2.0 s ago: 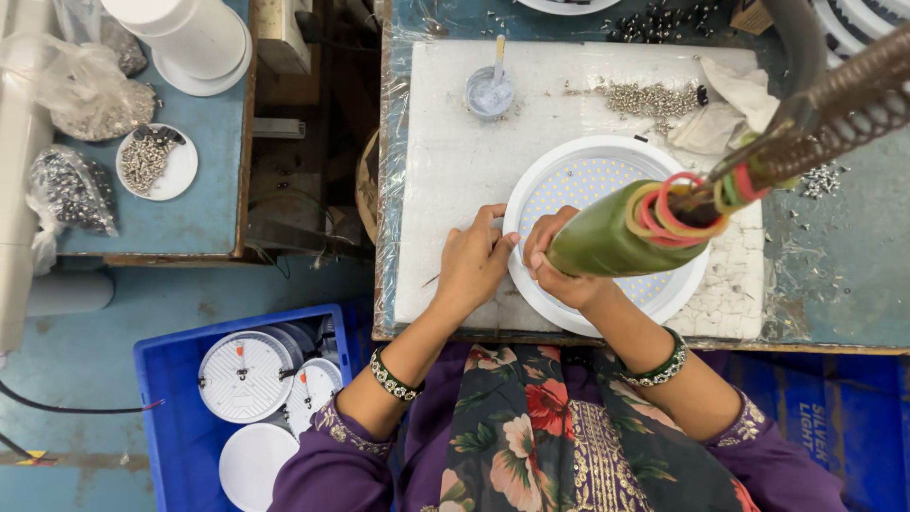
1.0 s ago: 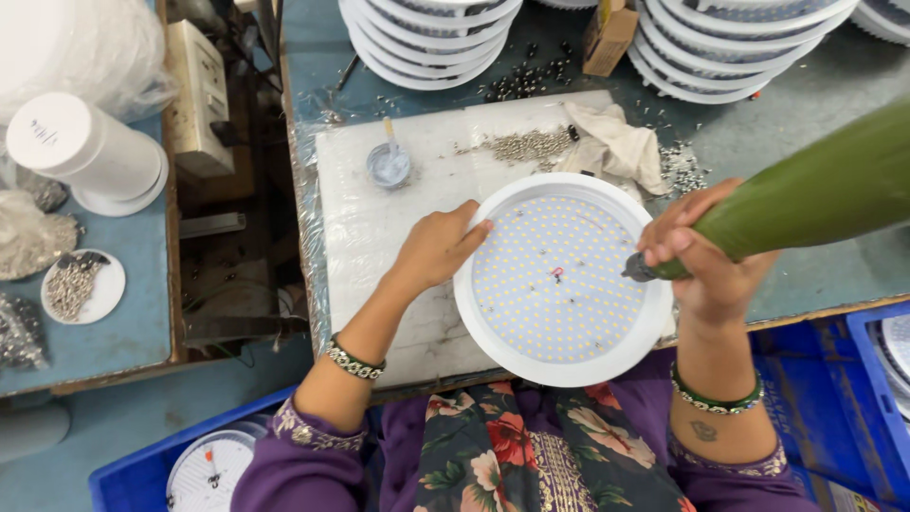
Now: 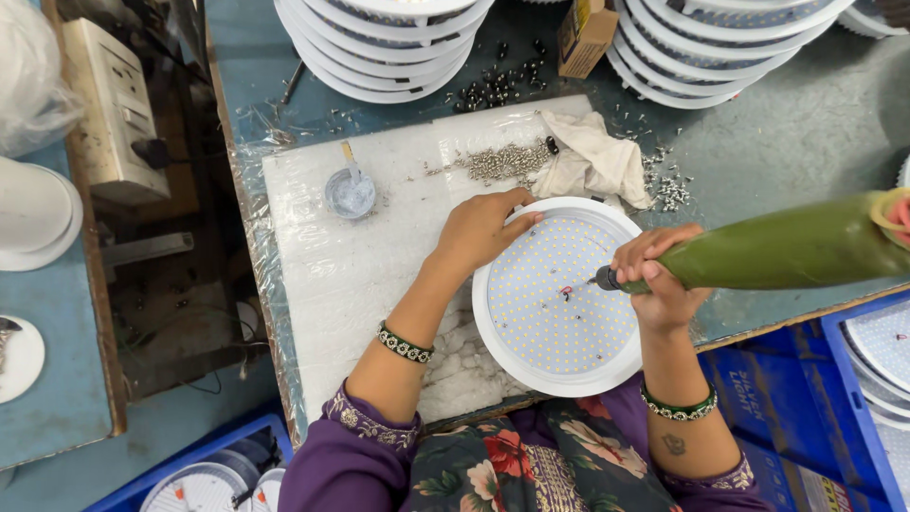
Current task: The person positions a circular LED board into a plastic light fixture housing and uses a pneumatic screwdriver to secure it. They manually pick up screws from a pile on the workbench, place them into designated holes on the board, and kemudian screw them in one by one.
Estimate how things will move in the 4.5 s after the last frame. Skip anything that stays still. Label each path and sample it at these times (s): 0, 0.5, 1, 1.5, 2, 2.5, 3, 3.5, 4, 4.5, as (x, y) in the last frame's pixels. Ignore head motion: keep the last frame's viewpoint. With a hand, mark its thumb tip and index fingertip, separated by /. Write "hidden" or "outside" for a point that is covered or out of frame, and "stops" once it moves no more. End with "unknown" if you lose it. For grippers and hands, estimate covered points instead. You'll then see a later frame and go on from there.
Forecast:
green powered screwdriver: (775, 246) (760, 259) (742, 294) (728, 227) (677, 177) (673, 179) (690, 177) (773, 352) (757, 339) (733, 348)
left hand: (542, 217)/(531, 208) (541, 218)/(531, 210) (543, 216)/(532, 214) (537, 205)/(526, 216) (536, 203)/(525, 212) (533, 200)/(529, 209) (539, 204)/(531, 210) stops
right hand: (650, 263)/(660, 250) (647, 267)/(657, 255) (629, 282)/(642, 270) (614, 243)/(625, 230) (580, 201)/(592, 185) (574, 188)/(588, 188) (571, 203)/(589, 194) (649, 336)/(661, 320) (647, 329)/(658, 313) (635, 331)/(646, 317)

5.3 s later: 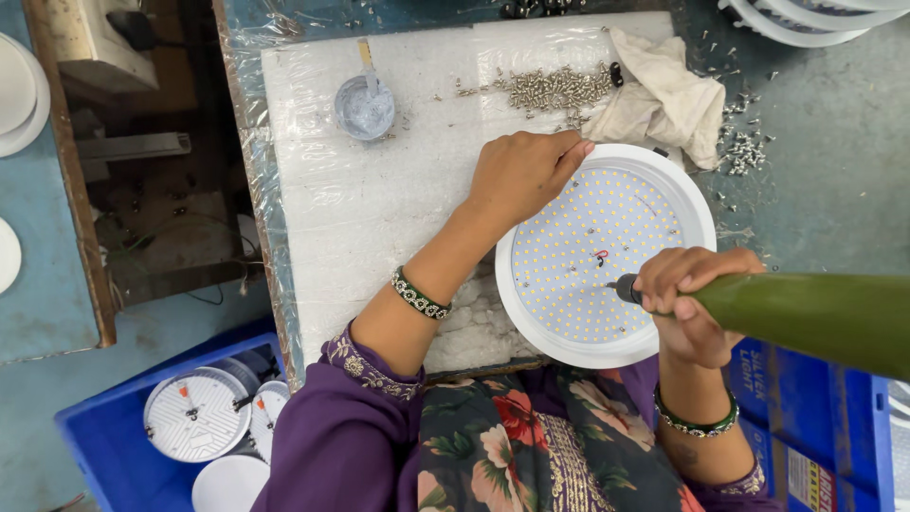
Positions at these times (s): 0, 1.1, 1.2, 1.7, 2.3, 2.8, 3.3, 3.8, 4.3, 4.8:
green powered screwdriver: (803, 314) (766, 294) (769, 292) (732, 330) (767, 275) (851, 416) (833, 410) (800, 429) (782, 425) outside
left hand: (593, 145)/(570, 160) (591, 143)/(576, 156) (592, 143)/(575, 157) (588, 139)/(576, 149) (596, 141)/(575, 150) (597, 160)/(580, 143) (594, 161)/(575, 145) (595, 161)/(580, 143) (594, 161)/(577, 145) (601, 161)/(587, 140)
right hand: (681, 299)/(694, 283) (653, 278)/(668, 259) (651, 276)/(666, 259) (620, 289)/(641, 272) (652, 268)/(671, 250) (739, 374)/(743, 353) (725, 363)/(736, 349) (705, 374)/(725, 367) (695, 373)/(711, 361) (824, 299)/(837, 281)

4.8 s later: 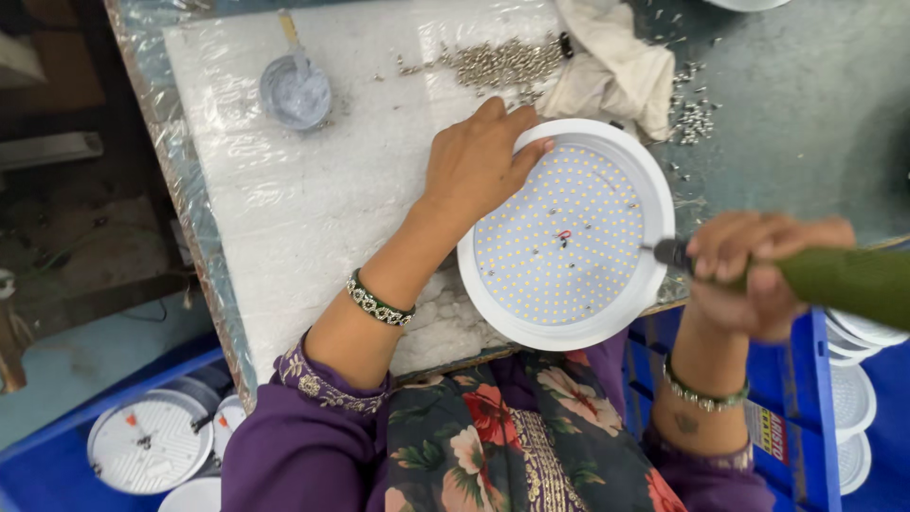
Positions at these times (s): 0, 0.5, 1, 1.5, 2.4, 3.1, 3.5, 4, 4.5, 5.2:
green powered screwdriver: (839, 280) (841, 203) (833, 194) (815, 189) (868, 174) (787, 168) (774, 184) (735, 162) (743, 171) outside
left hand: (547, 144)/(532, 124) (548, 136)/(526, 130) (547, 133)/(526, 131) (549, 129)/(527, 133) stops
right hand: (763, 267)/(773, 249) (749, 194)/(757, 181) (755, 194)/(759, 173) (733, 199)/(736, 178) (720, 190)/(734, 168) (636, 184)/(650, 162) (634, 161)/(650, 163) (616, 193)/(618, 169) (600, 192)/(613, 167) (815, 42)/outside

